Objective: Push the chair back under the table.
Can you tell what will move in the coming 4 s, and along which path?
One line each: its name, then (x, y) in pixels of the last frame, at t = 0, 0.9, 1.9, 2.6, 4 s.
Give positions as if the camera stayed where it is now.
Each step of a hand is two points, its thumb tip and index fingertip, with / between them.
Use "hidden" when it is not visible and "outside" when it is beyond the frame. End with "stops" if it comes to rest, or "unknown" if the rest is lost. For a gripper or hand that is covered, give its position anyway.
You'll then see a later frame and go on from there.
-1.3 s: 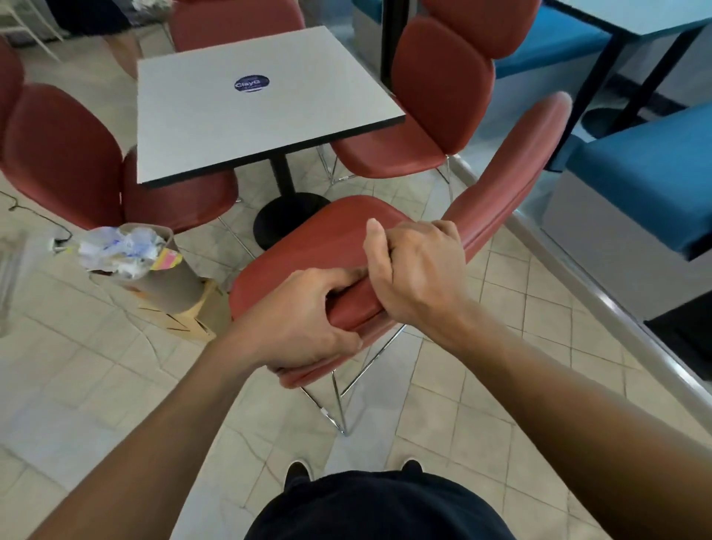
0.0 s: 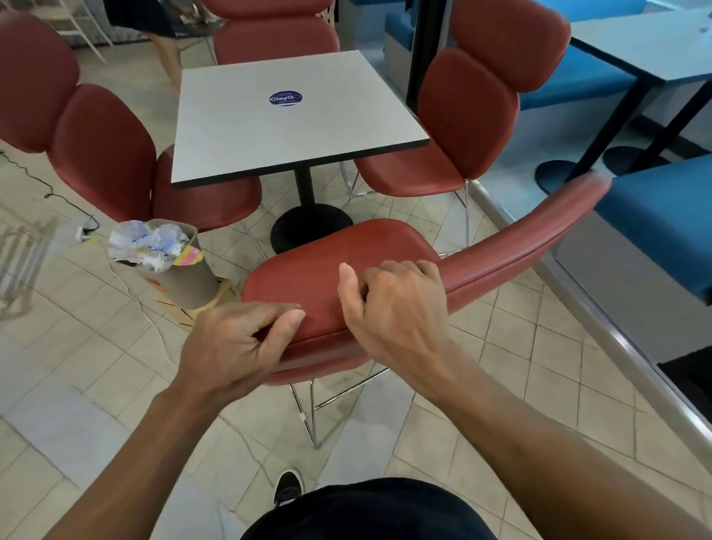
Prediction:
red padded chair with chrome legs: (373, 306) (351, 296) (326, 256) (330, 235) (275, 235)
left hand: (295, 302)/(298, 306) (302, 267)/(292, 306) (264, 223)/(264, 244) (265, 198)/(265, 225) (247, 167)/(247, 179)
right hand: (351, 265)/(374, 309) (369, 246)/(397, 281) (378, 203)/(393, 232) (375, 187)/(389, 211) (274, 173)/(287, 192)

